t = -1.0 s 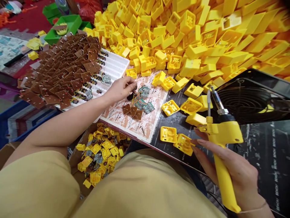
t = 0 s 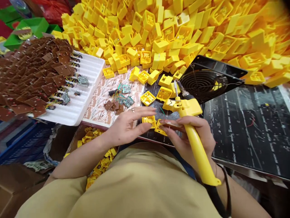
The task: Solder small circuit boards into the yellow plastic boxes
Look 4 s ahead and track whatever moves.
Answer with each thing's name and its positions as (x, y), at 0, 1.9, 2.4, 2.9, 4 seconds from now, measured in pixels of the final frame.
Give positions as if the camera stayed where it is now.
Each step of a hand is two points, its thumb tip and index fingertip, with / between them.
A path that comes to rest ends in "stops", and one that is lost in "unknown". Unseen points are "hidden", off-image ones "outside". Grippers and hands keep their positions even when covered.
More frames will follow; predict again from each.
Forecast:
yellow soldering gun: hidden hidden hidden (196, 116) (186, 144)
yellow plastic box: (149, 122) (153, 125) (153, 125) (153, 125) (155, 123)
left hand: (154, 125)/(156, 120) (146, 120)/(145, 122) (145, 120)/(146, 122) (145, 119)/(146, 121) (144, 120)/(145, 124)

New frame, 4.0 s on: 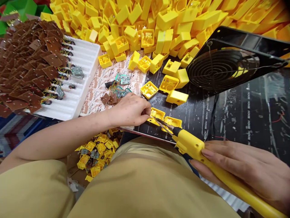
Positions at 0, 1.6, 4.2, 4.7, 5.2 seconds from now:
yellow soldering gun: (190, 144) (182, 147) (196, 108) (235, 114) (229, 107)
yellow plastic box: (173, 124) (173, 124) (166, 120) stops
right hand: (198, 155)/(200, 150) (197, 163)/(189, 164) (170, 130)/(174, 120) (197, 130)/(196, 123) (187, 124)/(190, 124)

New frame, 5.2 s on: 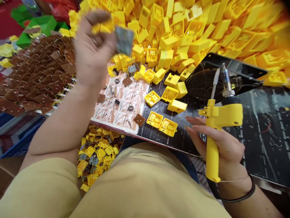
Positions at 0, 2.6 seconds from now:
left hand: (121, 39)/(117, 37) (163, 119)/(160, 121)

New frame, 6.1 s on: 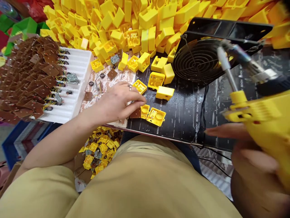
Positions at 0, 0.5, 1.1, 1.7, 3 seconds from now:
yellow soldering gun: hidden (202, 83) (193, 98) (193, 104) (156, 97)
yellow plastic box: (144, 111) (91, 140) hidden hidden hidden
yellow plastic box: (156, 116) (101, 143) hidden hidden hidden
yellow plastic box: (139, 87) (139, 87) (131, 112) (143, 114) (141, 114)
yellow plastic box: (165, 93) (165, 93) (167, 110) (170, 116) hidden
left hand: (147, 108)/(148, 107) (111, 138)/(117, 133) (136, 124)/(137, 98) (127, 102)/(127, 92) (104, 97)/(103, 94)

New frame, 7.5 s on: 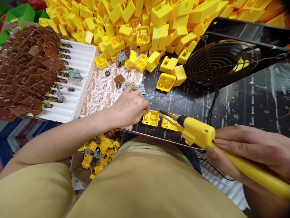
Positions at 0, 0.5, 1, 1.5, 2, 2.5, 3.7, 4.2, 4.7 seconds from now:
yellow soldering gun: (198, 133) (196, 136) (194, 139) (187, 141) (211, 131) (247, 116) hidden (203, 141) hidden
yellow plastic box: (170, 122) (170, 122) (170, 122) (170, 122) (170, 122) (170, 122) (165, 117) stops
left hand: (144, 108)/(142, 114) (145, 110)/(143, 113) (142, 119)/(140, 123) (141, 119)/(140, 123) (142, 119)/(140, 121) (142, 118)/(141, 118) (156, 112)/(154, 115) (159, 107)/(157, 109) (159, 107)/(157, 110)

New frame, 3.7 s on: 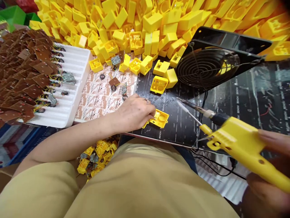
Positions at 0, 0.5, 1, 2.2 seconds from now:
yellow soldering gun: hidden (195, 141) hidden (193, 101)
yellow plastic box: (159, 119) (159, 119) (161, 118) (167, 117)
left hand: (151, 114)/(149, 117) (154, 109)/(152, 111) (154, 109)/(152, 112) (155, 108)/(154, 110)

